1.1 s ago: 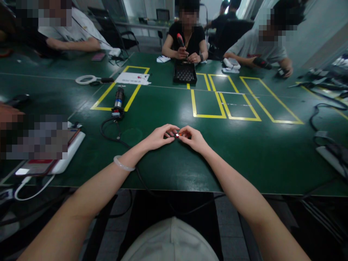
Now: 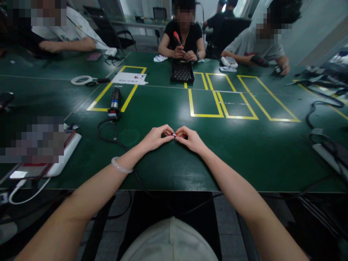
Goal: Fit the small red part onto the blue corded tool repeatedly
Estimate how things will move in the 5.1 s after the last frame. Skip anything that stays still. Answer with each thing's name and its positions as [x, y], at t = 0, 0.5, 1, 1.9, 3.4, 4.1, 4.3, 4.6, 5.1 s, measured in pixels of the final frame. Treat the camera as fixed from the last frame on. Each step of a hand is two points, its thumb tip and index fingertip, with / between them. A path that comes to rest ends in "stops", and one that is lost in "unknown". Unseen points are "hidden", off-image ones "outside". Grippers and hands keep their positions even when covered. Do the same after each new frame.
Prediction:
black and blue corded electric screwdriver: [115, 103] [115, 103] [121, 104] [177, 121] [124, 103] [117, 101] stops
small red part: [175, 135] [175, 135] [176, 134] [178, 133] hidden hidden [146, 117] [171, 137] [176, 132]
left hand: [175, 136]/[174, 135] [126, 113]/[114, 104] [129, 119]/[120, 113] [175, 138]/[173, 125] [129, 114]/[119, 108] [118, 108]/[113, 107] [144, 113]/[147, 111] [174, 135]/[179, 124] [173, 135]/[177, 129]
right hand: [175, 138]/[177, 136] [177, 138]/[178, 135] [177, 137]/[178, 134] [180, 135]/[180, 133] [182, 133]/[180, 134] [181, 134]/[179, 134] [180, 134]/[179, 134] [175, 141]/[174, 134] [177, 136]/[179, 133]

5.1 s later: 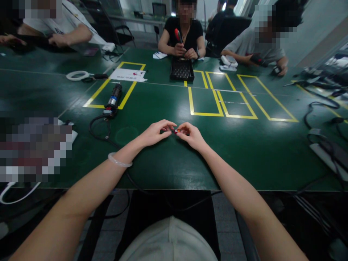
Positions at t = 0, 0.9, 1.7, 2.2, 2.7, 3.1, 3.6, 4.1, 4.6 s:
black and blue corded electric screwdriver: [114, 100] [114, 100] [114, 100] [112, 100] [126, 103] [158, 114] [170, 119] [173, 120] [173, 120]
left hand: [172, 133]/[176, 127] [175, 135]/[177, 131] [161, 119]/[162, 119] [118, 114]/[104, 105] [136, 120]/[128, 110] [160, 130]/[155, 117] [169, 137]/[167, 123] [171, 138]/[169, 124] [174, 135]/[168, 125]

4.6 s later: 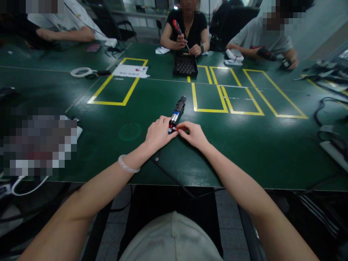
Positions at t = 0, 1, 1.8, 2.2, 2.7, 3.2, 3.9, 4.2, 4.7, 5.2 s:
black and blue corded electric screwdriver: [176, 115] [126, 96] [117, 93] stops
small red part: [176, 128] hidden [112, 99] [175, 125] [179, 127] stops
left hand: [176, 132]/[171, 121] [128, 107]/[120, 101] [117, 101]/[113, 99] [176, 121]/[180, 112] [175, 124]/[179, 121] [179, 129]/[179, 128] [179, 129]/[179, 126] [179, 128]/[179, 126] [178, 128]/[179, 126] [125, 107]/[108, 97]

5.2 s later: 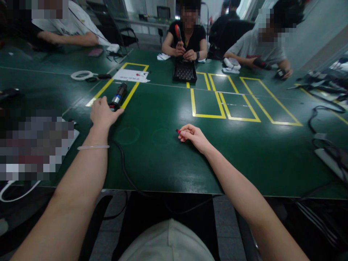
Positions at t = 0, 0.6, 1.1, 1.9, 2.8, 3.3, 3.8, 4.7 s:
black and blue corded electric screwdriver: [118, 98] [125, 100] [168, 114] [181, 120] [153, 107] [119, 99] stops
small red part: [179, 132] [179, 132] [179, 130] [180, 132] hidden hidden [115, 106] [168, 127]
left hand: [125, 110]/[109, 100] [131, 115]/[121, 106] [169, 130]/[164, 117] [181, 137]/[177, 123] [155, 120]/[149, 110] [122, 110]/[113, 104] [119, 109]/[112, 106] [169, 124]/[173, 117]

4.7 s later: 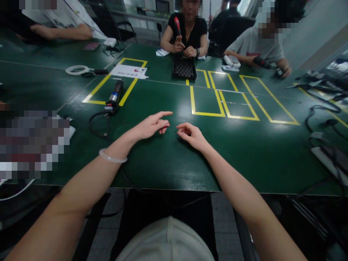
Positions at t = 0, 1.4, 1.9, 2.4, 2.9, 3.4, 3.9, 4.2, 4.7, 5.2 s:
black and blue corded electric screwdriver: [115, 96] [115, 96] [115, 96] [115, 96] [115, 96] [115, 96] [115, 96] [115, 96] [125, 98] [134, 99]
small red part: [167, 125] [177, 130] stops
left hand: [168, 122]/[172, 115] [177, 132]/[177, 129] [176, 132]/[176, 132] [177, 133]/[175, 133] [177, 133]/[175, 134] [176, 134]/[174, 134] [173, 128]/[173, 131] [135, 105]/[130, 98] unknown

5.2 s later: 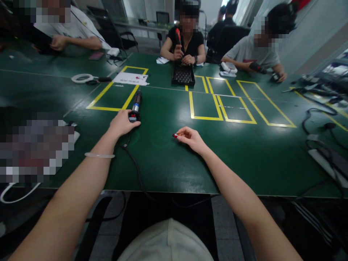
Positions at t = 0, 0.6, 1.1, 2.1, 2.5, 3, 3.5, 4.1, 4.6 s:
black and blue corded electric screwdriver: [136, 106] [173, 120] [176, 124] [177, 123] [160, 114] [120, 102] stops
small red part: [175, 136] [178, 133] [177, 134] [175, 133] [158, 126] [137, 118] [118, 111] [157, 125] [173, 139]
left hand: [140, 123]/[134, 113] [170, 138]/[168, 125] [174, 142]/[172, 128] [175, 135]/[170, 125] [160, 126]/[153, 118] [123, 112]/[112, 109] [122, 113]/[114, 110] [159, 121]/[161, 117] [174, 134]/[179, 129]

